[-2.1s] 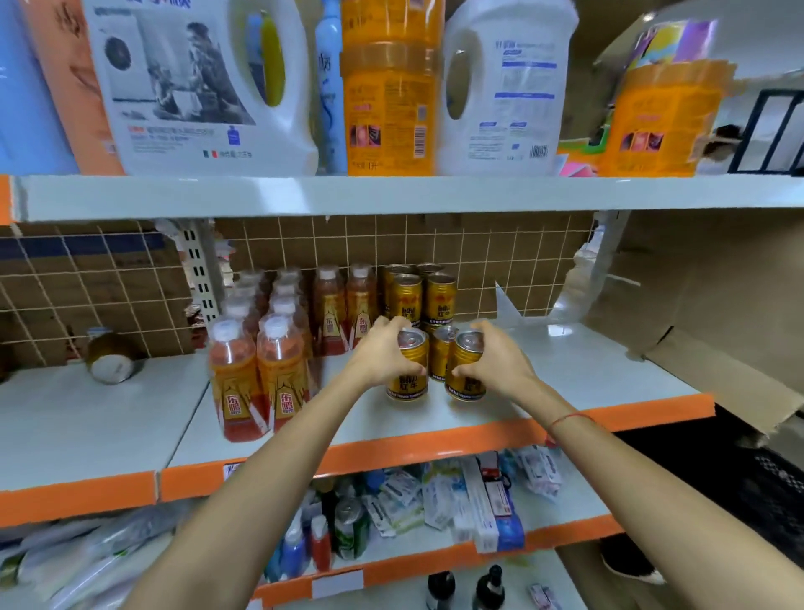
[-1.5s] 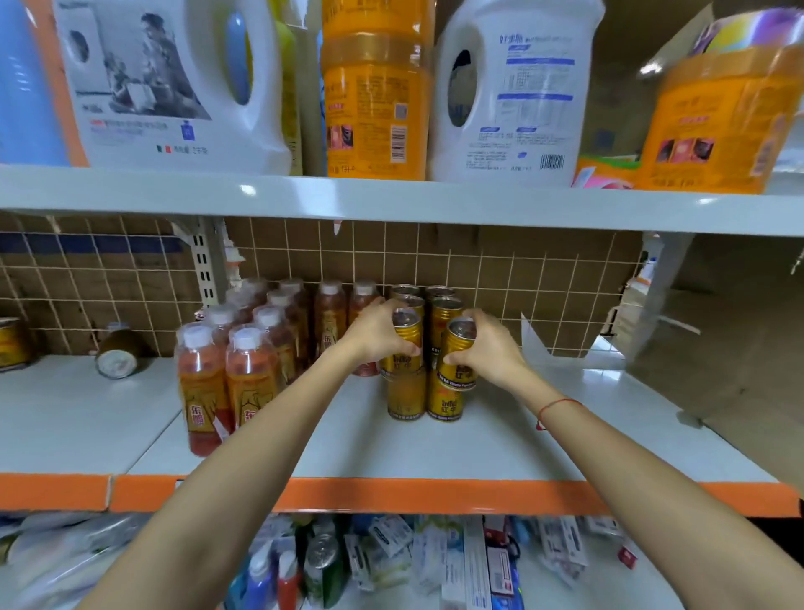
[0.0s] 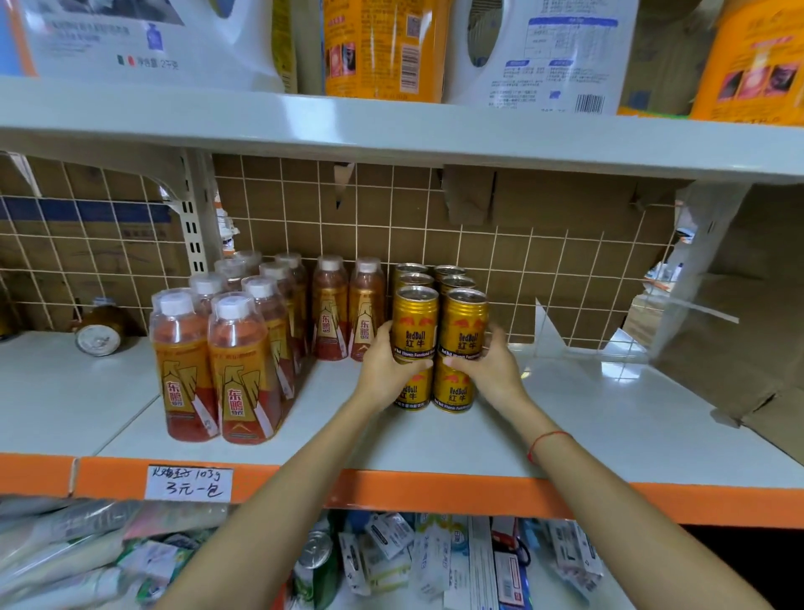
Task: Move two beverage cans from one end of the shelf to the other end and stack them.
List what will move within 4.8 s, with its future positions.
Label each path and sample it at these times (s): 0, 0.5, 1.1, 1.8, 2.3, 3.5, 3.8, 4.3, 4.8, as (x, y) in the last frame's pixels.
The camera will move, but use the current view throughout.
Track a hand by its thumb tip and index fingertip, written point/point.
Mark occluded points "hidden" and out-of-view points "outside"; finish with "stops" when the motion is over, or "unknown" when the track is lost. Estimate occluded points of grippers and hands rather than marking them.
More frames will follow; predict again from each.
left hand: (432, 360)/(399, 319) (431, 356)/(405, 322) (430, 356)/(413, 330) (268, 404)/(257, 386) outside outside outside outside outside
right hand: (443, 359)/(476, 324) (441, 351)/(469, 328) (442, 355)/(466, 326) (374, 400)/(391, 351) (48, 485)/(83, 419) outside outside outside outside

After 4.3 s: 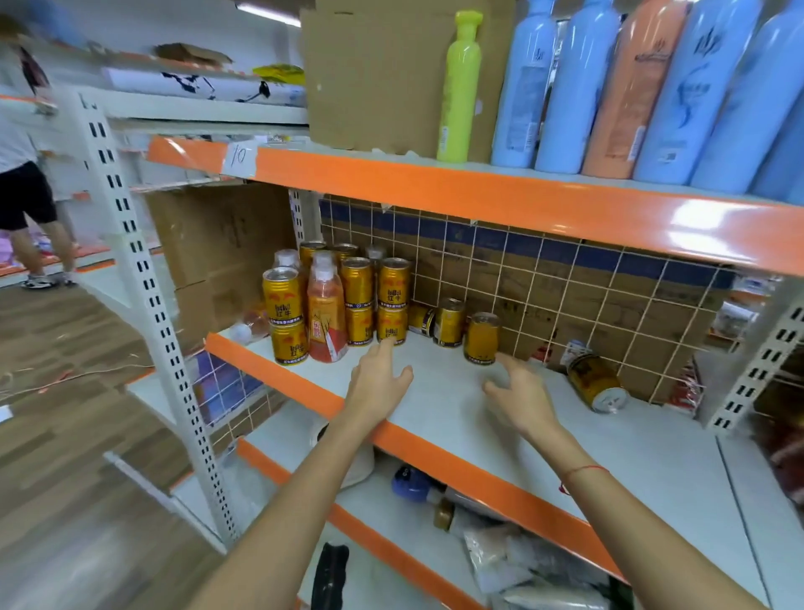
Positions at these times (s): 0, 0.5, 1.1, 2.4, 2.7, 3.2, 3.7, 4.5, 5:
gold Red Bull can: (448, 322) (448, 322) (448, 322) (452, 330) (456, 341) (457, 341) (455, 353) (484, 414) (576, 513)
gold Red Bull can: (481, 338) (481, 338) (481, 338) (492, 345) (497, 353) (494, 354) (504, 363) (562, 438) (719, 600)
left hand: (408, 365)/(393, 335) (428, 363)/(413, 333) (440, 347)/(433, 323) (462, 330)/(451, 305) (457, 343)/(462, 313) (470, 354)/(463, 312) (465, 367)/(465, 318) (499, 435)/(499, 367) (602, 555)/(608, 453)
right hand: (485, 379)/(495, 351) (501, 387)/(518, 361) (499, 364)/(510, 353) (480, 348)/(499, 329) (488, 357)/(510, 326) (478, 365)/(496, 320) (490, 374)/(506, 326) (536, 446)/(573, 384) (680, 602)/(752, 531)

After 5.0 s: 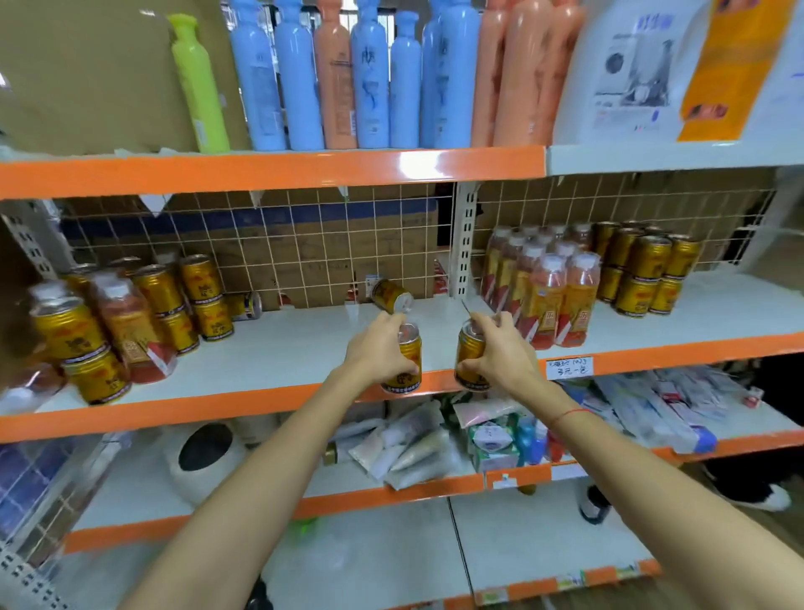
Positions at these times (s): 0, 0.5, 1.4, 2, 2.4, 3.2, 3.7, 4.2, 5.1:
gold Red Bull can: (403, 358) (606, 362) (716, 308) (698, 302) (691, 310) (681, 312) stops
gold Red Bull can: (472, 356) (699, 380) (801, 319) (753, 300) (729, 305) (717, 310) (707, 309) stops
left hand: (421, 367)/(406, 316) (629, 377)/(607, 318) (731, 318)/(708, 271) (705, 313)/(679, 276) (693, 321)/(666, 287) (684, 338)/(645, 306) (676, 335)/(642, 307) stops
right hand: (458, 364)/(472, 316) (673, 378)/(697, 330) (765, 326)/(789, 289) (726, 307)/(735, 277) (704, 315)/(702, 280) (700, 335)/(703, 301) (693, 333)/(692, 301) (685, 328)/(686, 298) (687, 328)/(690, 300)

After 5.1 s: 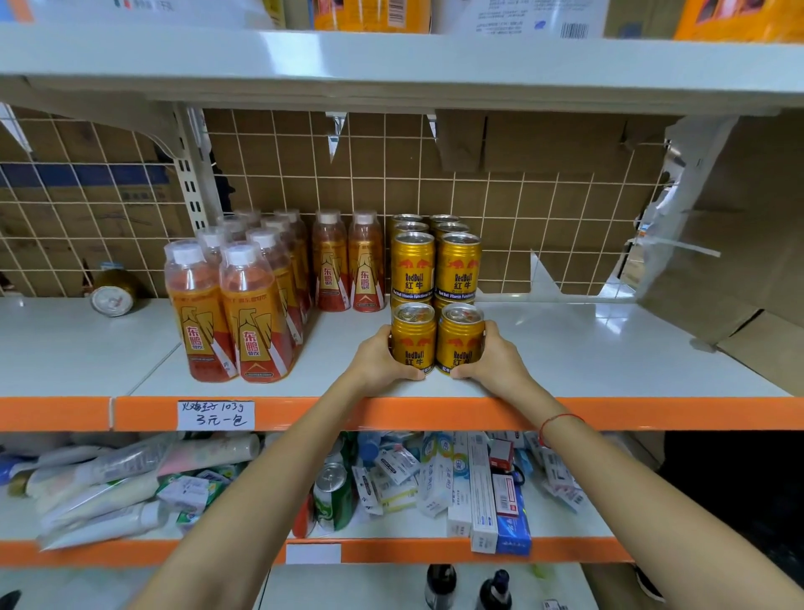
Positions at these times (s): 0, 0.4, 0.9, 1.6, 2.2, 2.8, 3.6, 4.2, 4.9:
left hand: (426, 376)/(404, 333) (399, 343)/(373, 297) (230, 353)/(222, 322) outside outside outside outside outside outside
right hand: (448, 370)/(474, 330) (449, 351)/(477, 307) (332, 329)/(348, 289) outside outside outside outside outside outside

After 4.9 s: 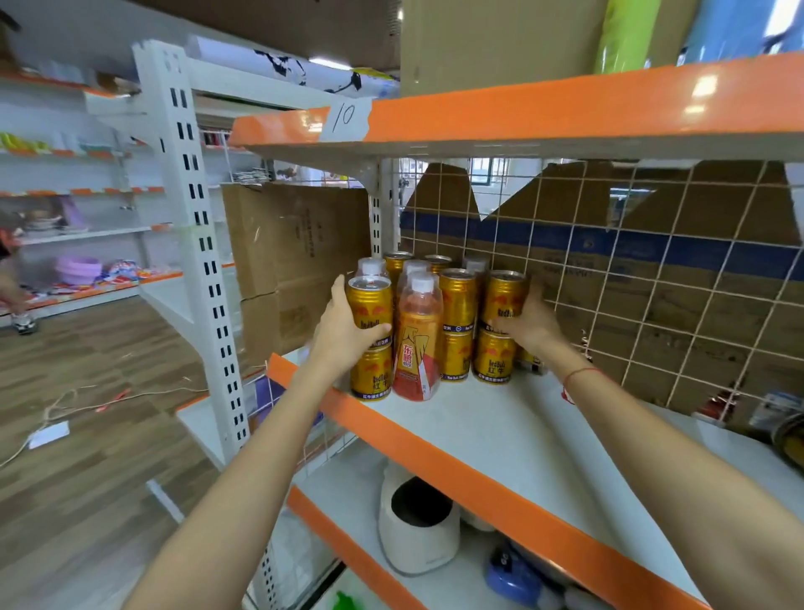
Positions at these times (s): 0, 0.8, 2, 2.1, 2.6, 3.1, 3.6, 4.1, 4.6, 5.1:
gold Red Bull can: (371, 309) (372, 306) (476, 406) (498, 424) outside hidden hidden hidden hidden hidden
gold Red Bull can: (504, 302) (506, 296) (669, 445) (708, 480) outside hidden hidden hidden hidden hidden
left hand: (389, 324)/(341, 274) (395, 317)/(358, 270) (506, 440)/(456, 346) (533, 463)/(479, 356) outside unknown
right hand: (489, 320)/(523, 282) (485, 308)/(519, 275) (626, 471)/(697, 383) (659, 506)/(740, 417) outside unknown

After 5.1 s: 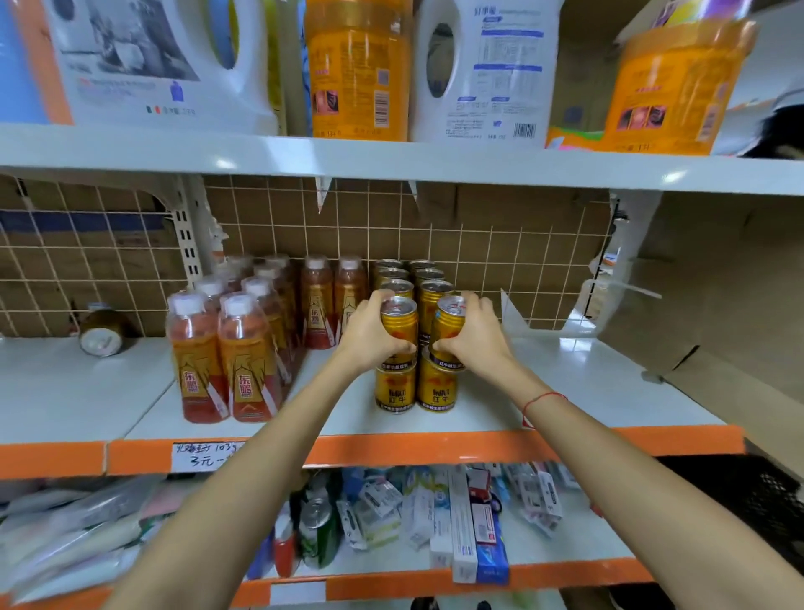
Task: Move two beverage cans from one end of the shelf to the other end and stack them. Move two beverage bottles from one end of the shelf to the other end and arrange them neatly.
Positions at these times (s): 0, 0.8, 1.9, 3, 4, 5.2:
gold Red Bull can: (400, 330) (399, 327) (397, 328) (396, 325) (380, 331) hidden
gold Red Bull can: (448, 330) (442, 327) (442, 330) (441, 326) (427, 332) hidden
left hand: (416, 346)/(392, 290) (417, 343)/(385, 287) (417, 365)/(384, 325) (406, 351)/(365, 305) (24, 464)/outside outside
right hand: (431, 343)/(460, 295) (424, 344)/(453, 285) (423, 355)/(453, 330) (426, 344)/(471, 296) (131, 432)/(155, 354) outside

